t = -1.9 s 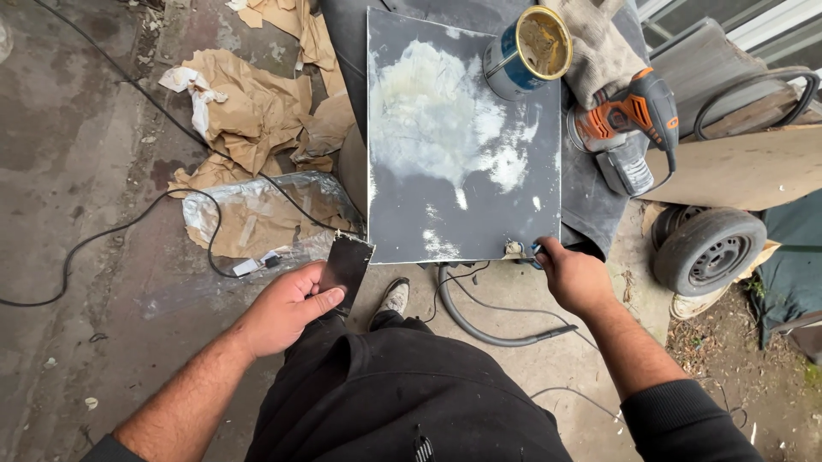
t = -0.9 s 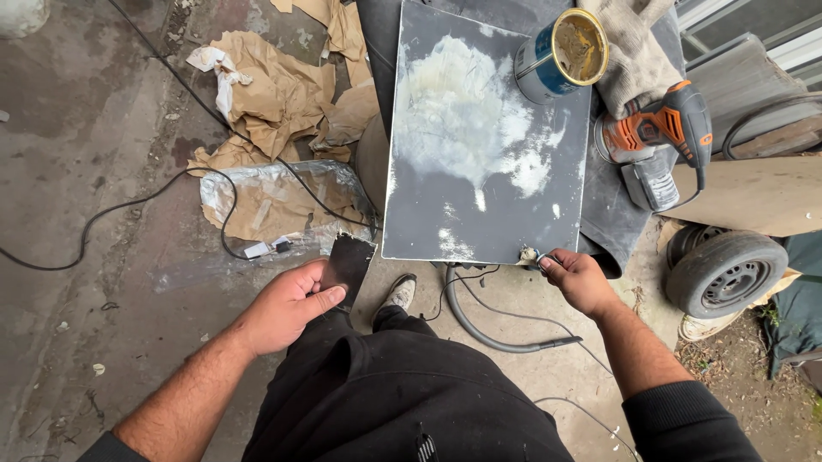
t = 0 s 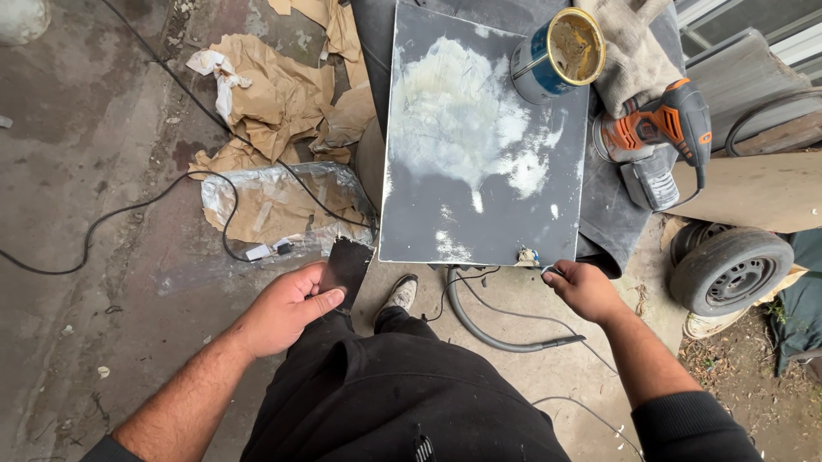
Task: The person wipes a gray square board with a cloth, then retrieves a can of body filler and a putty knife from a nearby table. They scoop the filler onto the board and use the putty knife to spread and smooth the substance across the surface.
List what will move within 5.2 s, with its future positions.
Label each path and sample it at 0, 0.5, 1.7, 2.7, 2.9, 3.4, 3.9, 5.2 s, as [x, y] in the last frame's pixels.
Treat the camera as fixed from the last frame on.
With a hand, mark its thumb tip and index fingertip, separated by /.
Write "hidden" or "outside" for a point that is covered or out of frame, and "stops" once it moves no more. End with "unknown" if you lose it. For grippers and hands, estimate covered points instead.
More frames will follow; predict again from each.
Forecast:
flat metal putty knife: [345, 272] [358, 264] [410, 280] [432, 284] [436, 284] [419, 290] [389, 297] [369, 240]
small hardener tube with blue tip: [552, 272] [562, 272] [535, 261] [582, 265] [599, 272] [594, 246] [589, 199] [610, 200]
left hand: [339, 296]/[345, 293] [353, 286]/[360, 281] [411, 303]/[413, 290] [431, 308]/[431, 299] [439, 308]/[439, 296] [421, 313]/[423, 298] [392, 320]/[396, 305] [366, 263]/[376, 254]
right hand: [545, 274]/[555, 285] [564, 283]/[563, 263] [541, 270]/[537, 257] [586, 282]/[578, 273] [605, 284]/[603, 269] [614, 252]/[586, 244] [591, 205]/[595, 192] [623, 294]/[608, 311]

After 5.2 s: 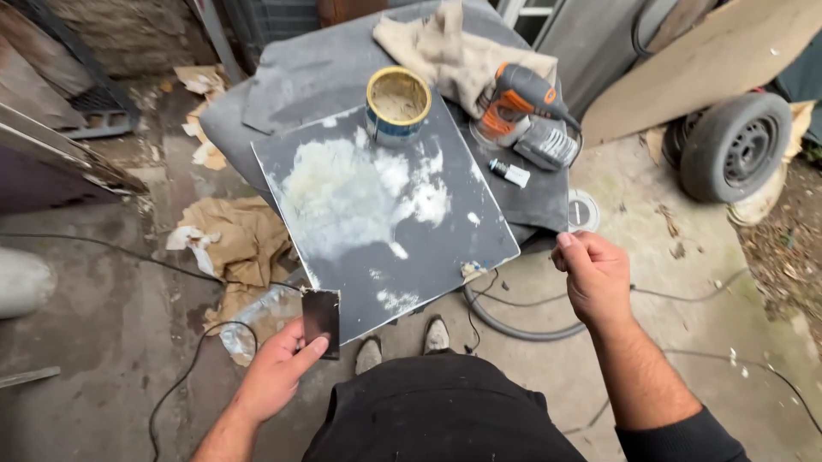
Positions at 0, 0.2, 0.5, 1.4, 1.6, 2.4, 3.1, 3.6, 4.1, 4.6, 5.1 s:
flat metal putty knife: [321, 322] [364, 316] [442, 295] [545, 245] [537, 248] [507, 258] [509, 267] [497, 267] [507, 271] [508, 267] [496, 270]
left hand: [326, 344]/[336, 330] [365, 340]/[366, 336] [437, 323]/[438, 328] [339, 326]/[327, 343] [339, 325]/[329, 344] [343, 323]/[329, 343] stops
right hand: [565, 246]/[562, 269] [505, 313]/[512, 304] [450, 334]/[451, 319] [557, 240]/[560, 244] [548, 243]/[549, 244] [525, 252]/[525, 253] [520, 272]/[524, 271] [513, 278]/[519, 279] [519, 278]/[525, 277] [520, 275]/[526, 276] [513, 275]/[517, 273]

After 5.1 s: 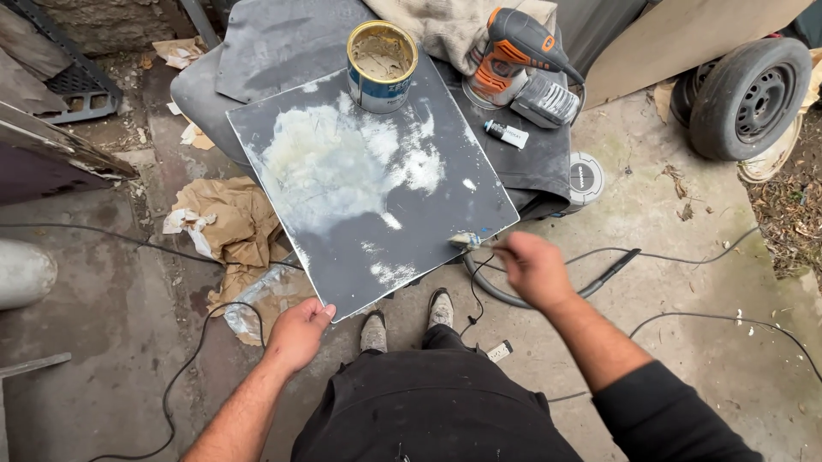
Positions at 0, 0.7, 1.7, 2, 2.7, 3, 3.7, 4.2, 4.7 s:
flat metal putty knife: [483, 244] [498, 236] [489, 232] [493, 231] [491, 230] [491, 228] [485, 232] [489, 237] [478, 238]
left hand: [333, 307]/[321, 326] [332, 307]/[321, 326] [333, 309]/[322, 328] [334, 309]/[321, 328] [332, 307]/[320, 326] [331, 307]/[318, 328] [329, 317]/[310, 339] [326, 316]/[310, 337] [334, 314]/[314, 333]

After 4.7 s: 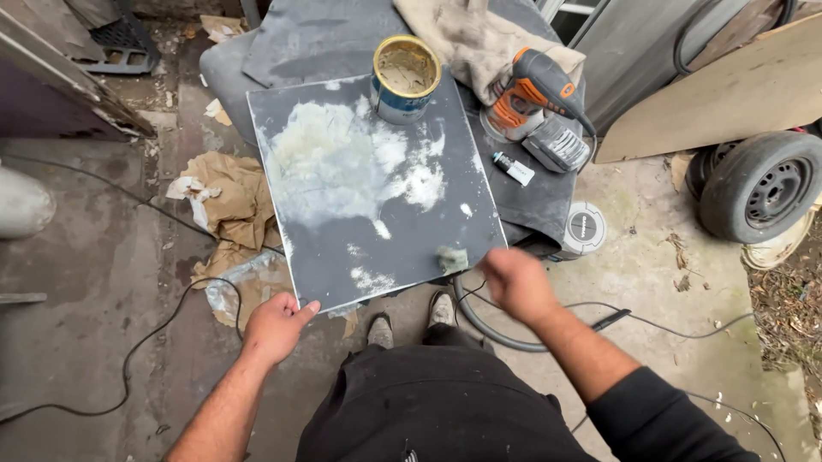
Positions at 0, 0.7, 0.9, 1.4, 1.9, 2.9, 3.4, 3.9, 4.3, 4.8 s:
flat metal putty knife: [473, 261] [513, 251] [491, 253] [473, 244] [469, 256] [514, 244] [471, 265] [503, 240] [494, 299] [483, 295]
right hand: [493, 268]/[497, 265] [514, 254]/[520, 253] [505, 252]/[510, 250] [491, 249]/[487, 239] [492, 287]/[470, 266] [523, 236]/[523, 237] [484, 257]/[482, 258] [514, 233]/[514, 233] [504, 286]/[503, 284] [500, 287]/[496, 285]

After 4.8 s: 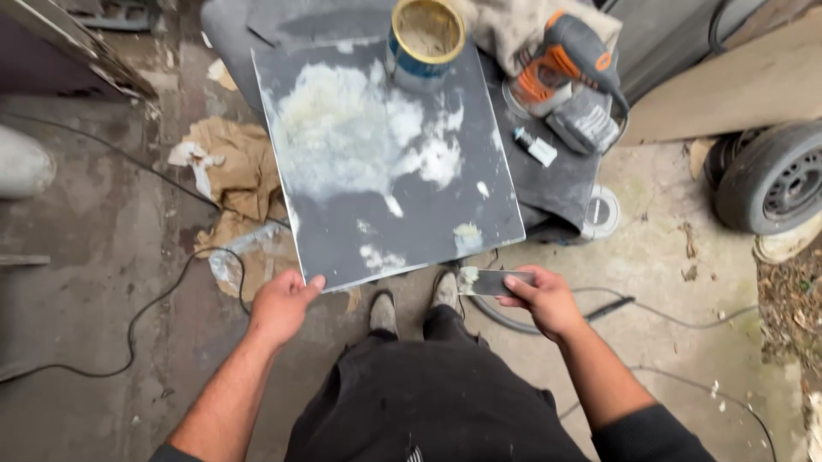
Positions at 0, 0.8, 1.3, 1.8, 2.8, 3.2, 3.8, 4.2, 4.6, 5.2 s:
flat metal putty knife: [496, 282] [489, 252] [490, 256] [491, 246] [480, 245] [523, 243] [482, 228] [499, 250] [482, 253] [491, 241]
right hand: [514, 275]/[510, 272] [514, 277]/[488, 254] [515, 279]/[488, 257] [509, 272]/[485, 255] [504, 269]/[482, 250] [533, 235]/[533, 231] [495, 228]/[491, 220] [517, 269]/[492, 253] [507, 271]/[483, 255] [506, 262]/[490, 247]

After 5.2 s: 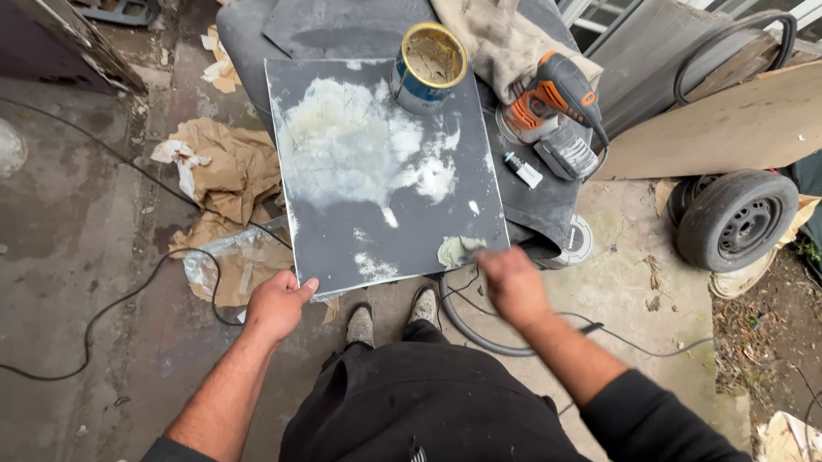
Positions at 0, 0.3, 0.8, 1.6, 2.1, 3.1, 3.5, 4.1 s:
flat metal putty knife: [479, 253] [503, 248] [472, 246] [463, 251] [465, 259] [498, 254] [455, 238] [472, 265]
right hand: [493, 273]/[477, 258] [511, 250]/[509, 242] [488, 232]/[485, 229] [477, 274]/[469, 268] [481, 279]/[469, 270] [511, 248]/[514, 247] [469, 223]/[474, 219] [487, 283]/[465, 264]

